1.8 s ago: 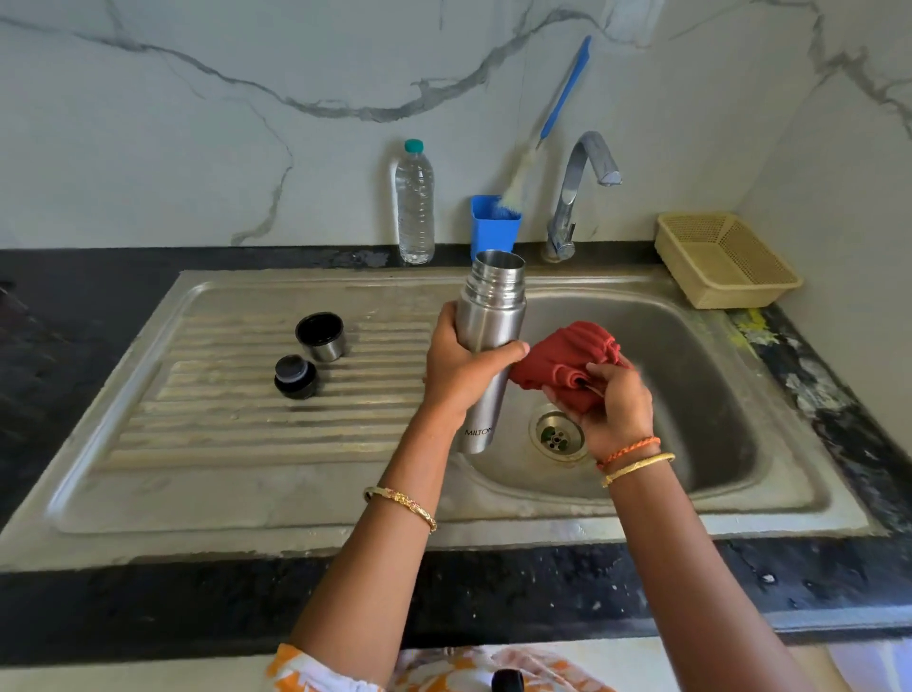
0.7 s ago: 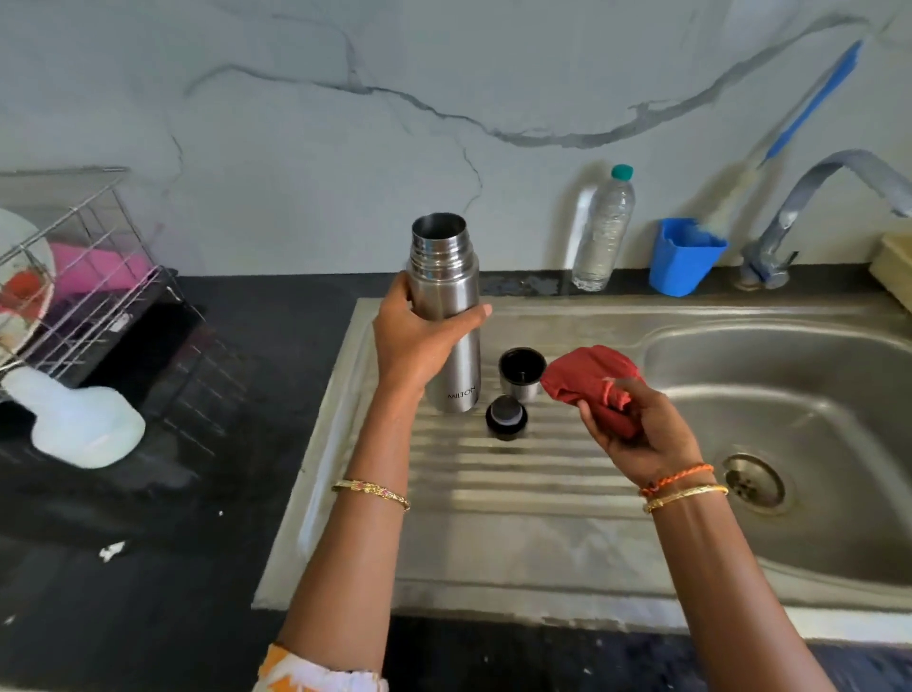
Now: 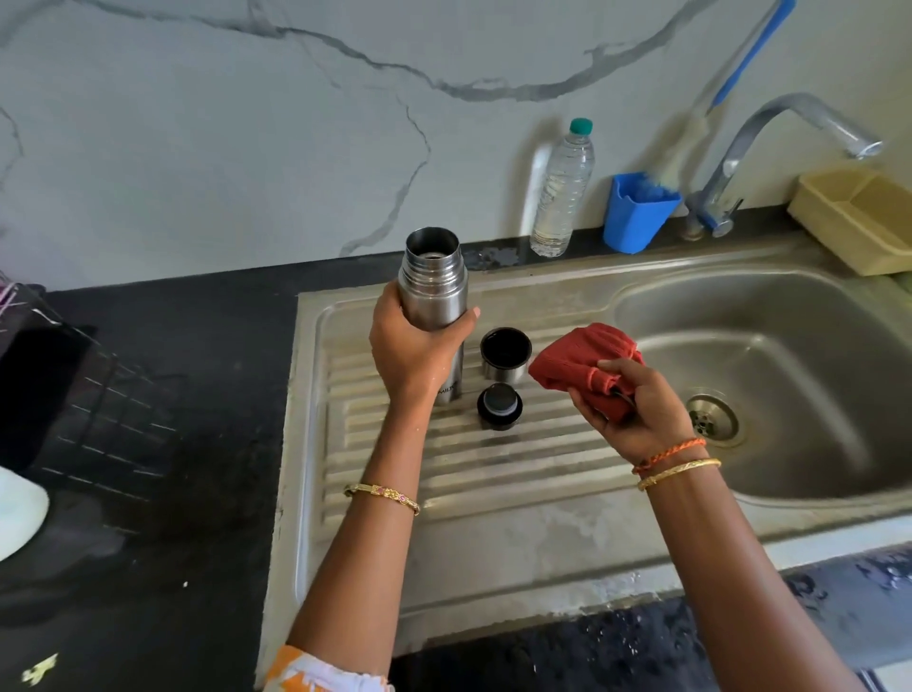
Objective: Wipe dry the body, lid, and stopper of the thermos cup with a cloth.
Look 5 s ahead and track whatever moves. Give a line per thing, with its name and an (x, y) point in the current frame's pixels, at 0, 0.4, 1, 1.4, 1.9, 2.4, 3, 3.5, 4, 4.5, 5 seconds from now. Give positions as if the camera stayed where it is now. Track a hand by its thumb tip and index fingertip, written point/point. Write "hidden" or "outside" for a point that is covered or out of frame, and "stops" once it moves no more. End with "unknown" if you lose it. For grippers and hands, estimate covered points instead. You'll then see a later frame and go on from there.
steel cup-shaped thermos lid: (504, 354) (504, 354) (504, 354) (596, 353) (718, 352) (864, 319) (867, 300) (817, 307) (808, 335) (879, 231) (804, 323)
red cloth: (587, 367) (581, 374) (629, 426) (694, 423) (889, 345) (903, 285) (898, 301) (867, 286) (870, 285) outside (879, 278)
left hand: (477, 311)/(429, 283) (476, 323)/(404, 291) (532, 380)/(531, 371) (528, 340)/(528, 348) (719, 338)/(711, 339) (862, 313)/(868, 299) (856, 303)/(883, 284) (815, 305)/(824, 289) (810, 320)/(839, 305) (880, 260)/outside (803, 317)/(829, 299)
right hand: (591, 362)/(593, 358) (585, 371)/(585, 363) (632, 413)/(635, 415) (698, 409)/(697, 409) (872, 361)/(889, 329) outside/(886, 266) (900, 311)/(867, 273) (882, 310)/(838, 258) (875, 324)/(833, 290) outside (908, 301)/(852, 281)

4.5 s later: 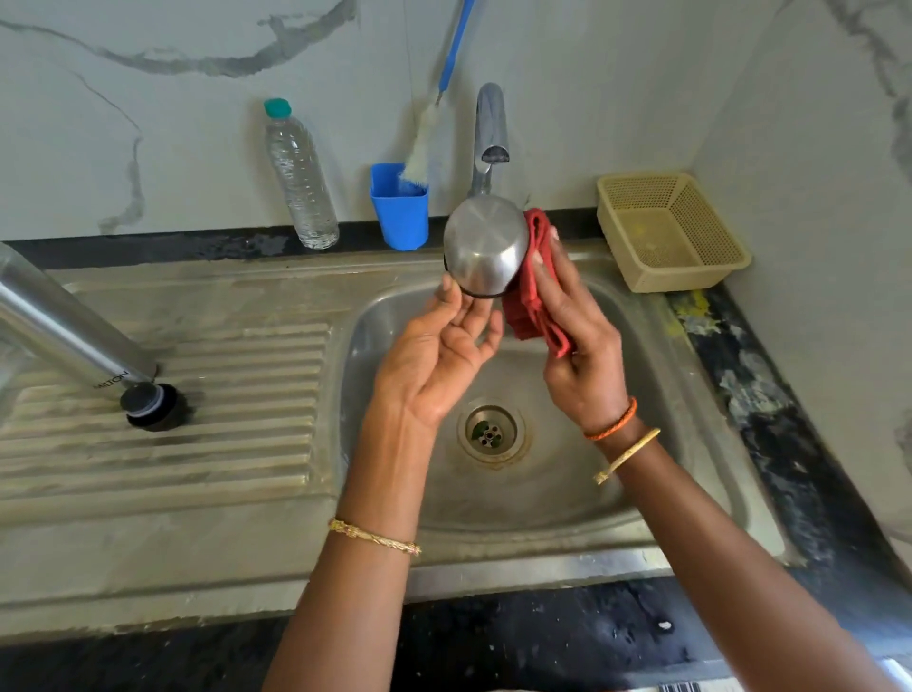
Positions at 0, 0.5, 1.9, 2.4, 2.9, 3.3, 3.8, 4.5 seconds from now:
steel cup-shaped thermos lid: (484, 247) (467, 343) (471, 331) (492, 322) (440, 360) (312, 375) (207, 331) (184, 342)
red cloth: (536, 285) (468, 302) (498, 355) (513, 398) (525, 396) (424, 380) (294, 430) (252, 437)
left hand: (464, 281)/(472, 276) (451, 337)/(451, 320) (463, 350)/(482, 336) (463, 340)/(464, 319) (418, 388)/(440, 367) (281, 395)/(297, 378) (193, 362)/(189, 372) (162, 358)/(176, 350)
right hand: (550, 319)/(539, 248) (490, 330)/(447, 302) (512, 404)/(493, 340) (526, 411)/(500, 372) (537, 413)/(522, 377) (437, 366)/(434, 370) (304, 406)/(298, 411) (265, 417)/(260, 425)

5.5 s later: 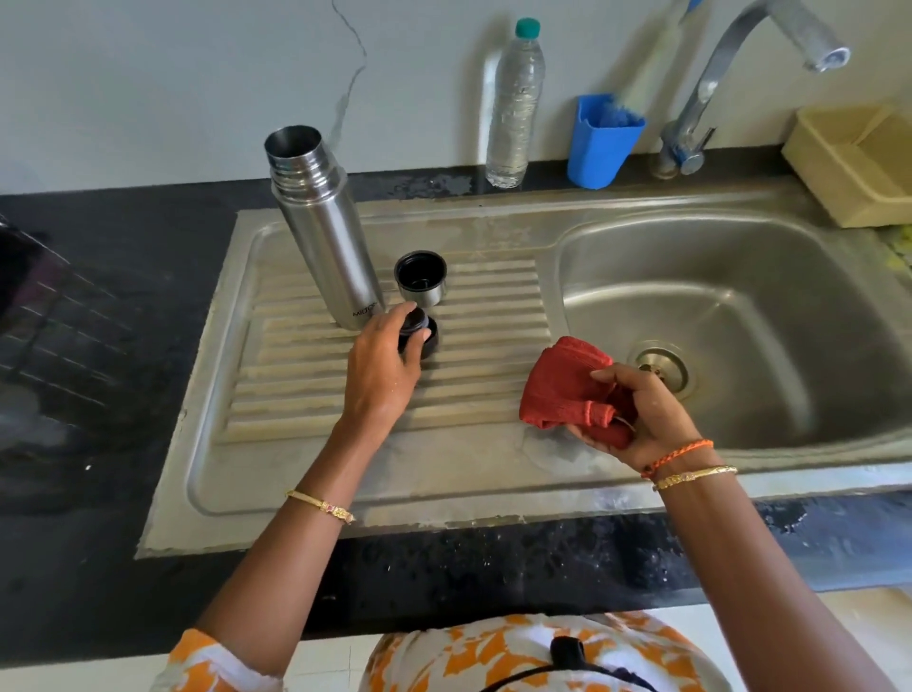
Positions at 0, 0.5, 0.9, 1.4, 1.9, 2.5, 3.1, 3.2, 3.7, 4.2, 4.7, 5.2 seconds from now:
black thermos stopper: (418, 332) (609, 300) (755, 297) (791, 299) (779, 334) (740, 346) (748, 329) (746, 315) (736, 315) (735, 314) (767, 297) (779, 288)
red cloth: (573, 390) (719, 303) (787, 296) (868, 300) (800, 319) (796, 307) (769, 303) (782, 328) (791, 315) (772, 290) (762, 271) (804, 278)
left hand: (422, 326)/(412, 303) (592, 291)/(594, 282) (741, 274)/(743, 257) (752, 260)/(808, 291) (817, 255)/(718, 269) (701, 302)/(756, 317) (723, 297)/(773, 324) (715, 275)/(769, 309) (731, 288)/(725, 283) (715, 296)/(699, 306) (761, 281)/(732, 273) (723, 271)/(766, 276)
right hand: (586, 379)/(586, 381) (719, 289)/(726, 252) (823, 315)/(776, 271) outside/(846, 275) (791, 314)/(765, 304) (801, 334)/(776, 301) (773, 317)/(761, 285) (774, 319)/(757, 291) (796, 318)/(805, 279) (782, 306)/(759, 266) (784, 284)/(742, 255) (793, 309)/(793, 281)

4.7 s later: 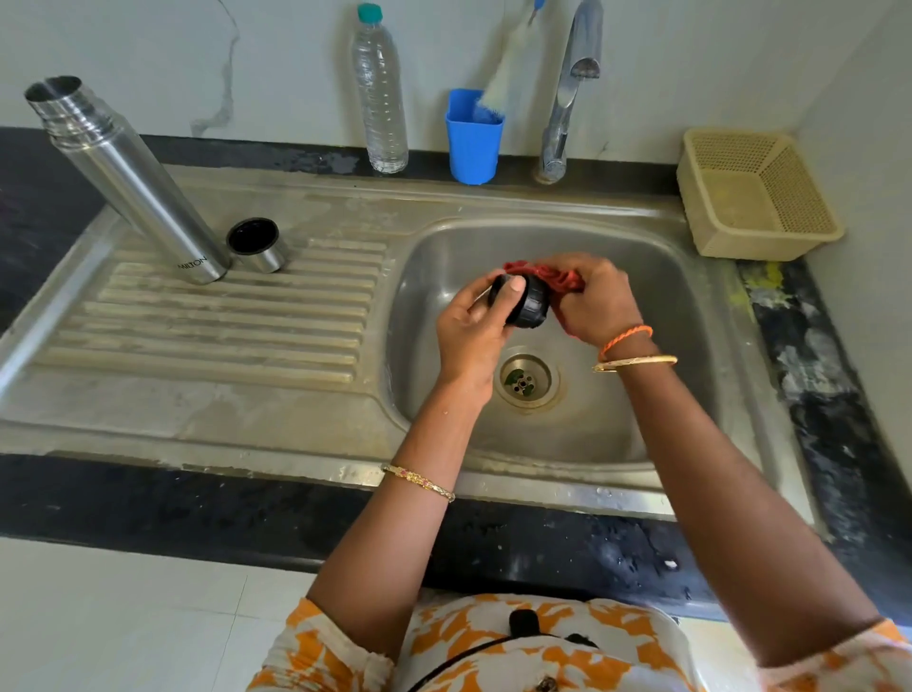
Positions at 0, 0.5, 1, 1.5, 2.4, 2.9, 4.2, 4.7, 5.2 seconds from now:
black thermos stopper: (522, 301) (520, 292) (518, 281) (483, 303) (493, 302) hidden (467, 269) (462, 270) (478, 287)
red cloth: (549, 278) (533, 284) (549, 297) (516, 292) (529, 290) (527, 296) (517, 284) (510, 337) (496, 259)
left hand: (518, 285)/(505, 275) (484, 269)/(520, 280) (490, 251)/(528, 289) (488, 275)/(492, 312) (484, 289)/(516, 302) (494, 291)/(512, 302) (449, 267)/(489, 293) (451, 256)/(481, 281) (475, 256)/(482, 286)
right hand: (568, 294)/(533, 260) (532, 315)/(510, 283) (550, 310)/(527, 246) (535, 325)/(493, 285) (542, 323)/(518, 274) (538, 320)/(519, 283) (531, 304)/(516, 252) (527, 348)/(503, 284) (519, 303)/(479, 255)

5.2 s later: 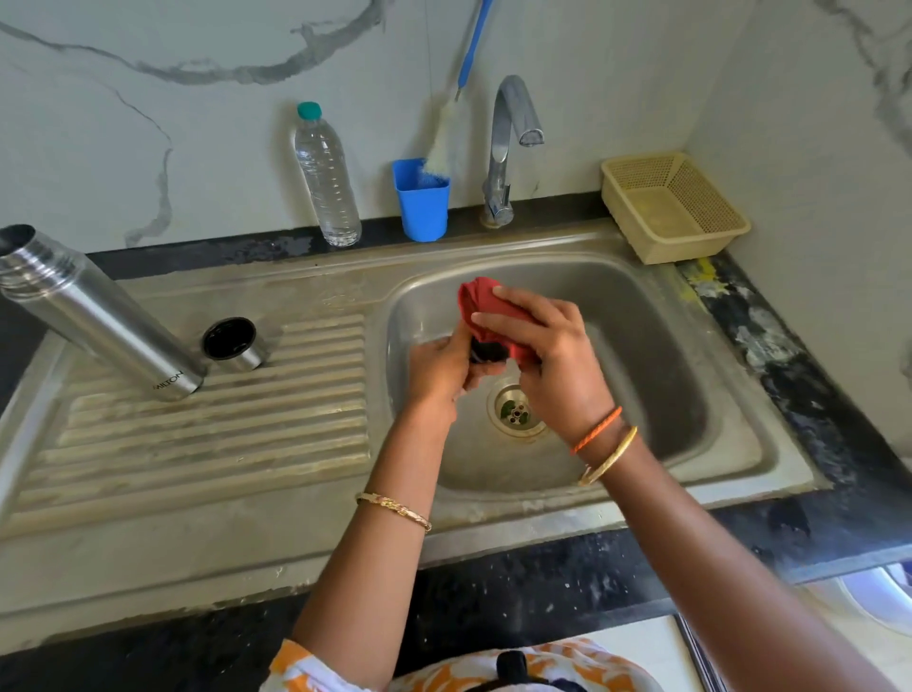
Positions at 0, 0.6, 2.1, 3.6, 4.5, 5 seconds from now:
black thermos stopper: (489, 344) (430, 336) (223, 399) stops
red cloth: (496, 314) (517, 349) (326, 385) (677, 174) (646, 193) (653, 194)
left hand: (470, 313)/(484, 340) (420, 338)/(421, 323) (233, 363)/(252, 378) (650, 167)/(636, 172) (628, 193)/(622, 188) (634, 208)/(624, 189)
right hand: (526, 348)/(480, 314) (530, 361)/(522, 310) (322, 370)/(333, 360) (702, 168)/(703, 167) (640, 203)/(644, 191) (698, 163)/(693, 162)

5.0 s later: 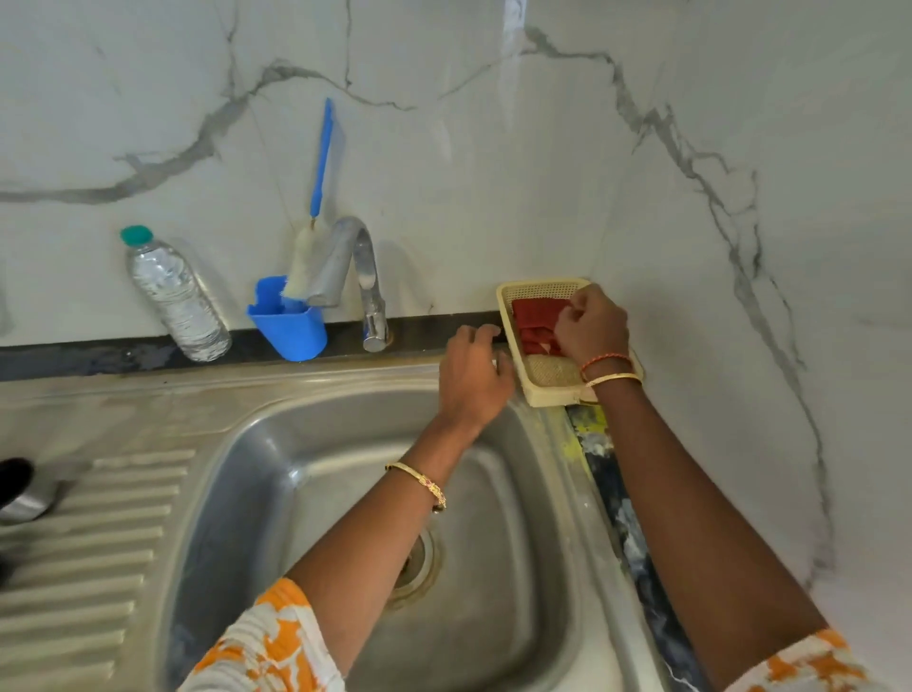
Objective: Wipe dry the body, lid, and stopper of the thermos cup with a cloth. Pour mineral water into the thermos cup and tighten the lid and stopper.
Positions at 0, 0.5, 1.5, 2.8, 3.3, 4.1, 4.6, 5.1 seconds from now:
clear plastic water bottle: (178, 297) (178, 297) (178, 297) outside outside outside outside outside
teal bottle cap: (137, 235) (137, 235) (137, 235) (10, 493) outside outside outside outside
left hand: (501, 354)/(496, 328) (375, 519)/(363, 489) (128, 348)/(99, 303) (6, 637)/outside outside outside outside outside
right hand: (576, 308)/(574, 304) (444, 493)/(446, 503) (109, 304)/(168, 272) outside outside outside outside outside

